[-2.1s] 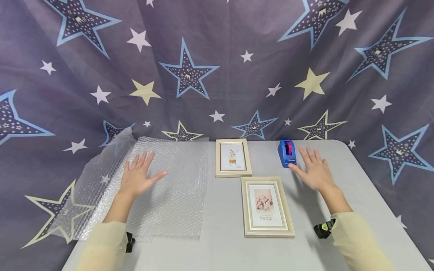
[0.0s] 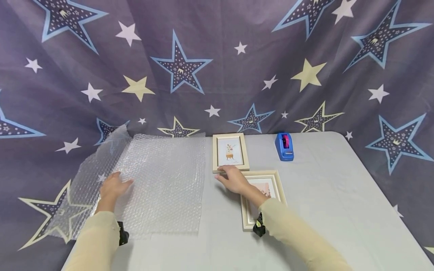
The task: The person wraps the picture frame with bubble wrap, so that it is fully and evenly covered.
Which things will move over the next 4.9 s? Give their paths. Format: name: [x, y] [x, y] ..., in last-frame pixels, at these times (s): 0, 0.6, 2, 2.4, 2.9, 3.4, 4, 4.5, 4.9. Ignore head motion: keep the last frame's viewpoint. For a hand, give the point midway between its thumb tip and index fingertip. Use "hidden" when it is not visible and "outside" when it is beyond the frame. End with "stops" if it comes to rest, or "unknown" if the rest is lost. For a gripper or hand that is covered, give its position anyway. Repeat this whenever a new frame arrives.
left hand: [122, 176] [115, 177] [116, 169] [120, 160] [125, 156] [121, 155] [134, 156] [175, 161] [206, 169]
right hand: [212, 172] [199, 172] [204, 178] [204, 184] [201, 188] [200, 188] [222, 177] [259, 170] [277, 174]

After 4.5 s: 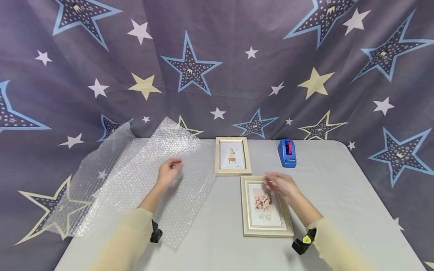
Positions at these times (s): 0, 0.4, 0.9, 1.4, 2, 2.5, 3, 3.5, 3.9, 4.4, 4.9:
cream picture frame with pink flower print: [266, 205] [266, 205] [266, 205] [265, 204] [265, 202] [265, 201] [260, 200] [255, 192] [249, 187] [235, 183] [220, 180]
left hand: [178, 161] [209, 171] [230, 184] [236, 192] [238, 189] [239, 189] [235, 190] [229, 184] [222, 178] [210, 176] [194, 176]
right hand: [262, 175] [280, 179] [279, 188] [278, 195] [278, 193] [280, 195] [277, 197] [271, 188] [265, 182] [252, 178] [236, 174]

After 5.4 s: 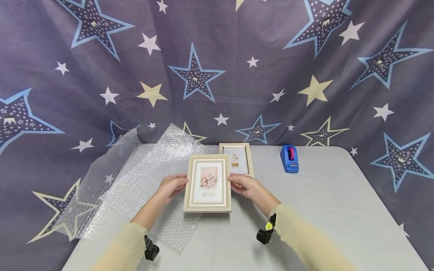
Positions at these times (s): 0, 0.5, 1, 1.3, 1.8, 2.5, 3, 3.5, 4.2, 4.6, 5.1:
cream picture frame with pink flower print: [208, 183] [195, 181] [182, 178] [176, 178] [172, 182] [178, 181] stops
left hand: [184, 178] [171, 177] [159, 175] [154, 176] [149, 179] [156, 178] stops
right hand: [224, 176] [210, 174] [198, 171] [192, 172] [187, 175] [193, 176] stops

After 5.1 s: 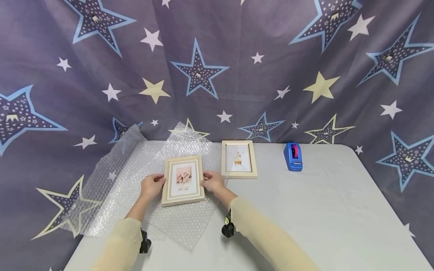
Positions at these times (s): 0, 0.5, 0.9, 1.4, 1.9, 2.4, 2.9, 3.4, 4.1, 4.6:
left hand: [160, 177] [153, 186] [154, 211] [152, 218] [152, 218] [155, 210] [158, 197] [160, 191] stops
right hand: [197, 177] [203, 182] [207, 204] [207, 210] [207, 210] [202, 203] [201, 192] [203, 188] [202, 186] [192, 191]

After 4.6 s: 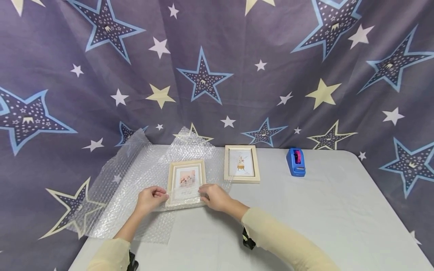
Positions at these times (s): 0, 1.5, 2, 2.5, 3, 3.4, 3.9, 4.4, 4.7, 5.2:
left hand: [163, 194] [169, 150] [181, 141] [183, 140] [181, 169] [183, 187] [185, 190] stops
right hand: [195, 194] [197, 196] [197, 196] [197, 196] [196, 196] [197, 198] [197, 198] [196, 196] [198, 190] [227, 168]

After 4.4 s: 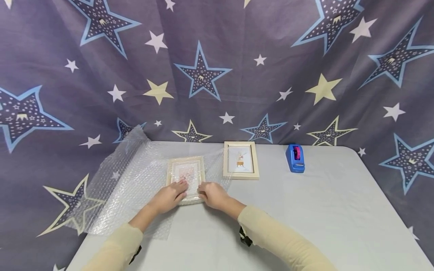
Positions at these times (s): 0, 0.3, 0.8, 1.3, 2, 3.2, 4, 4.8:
right hand: [194, 193] [196, 187] [226, 165] [228, 170] [220, 165] [191, 183] [196, 185] [194, 192]

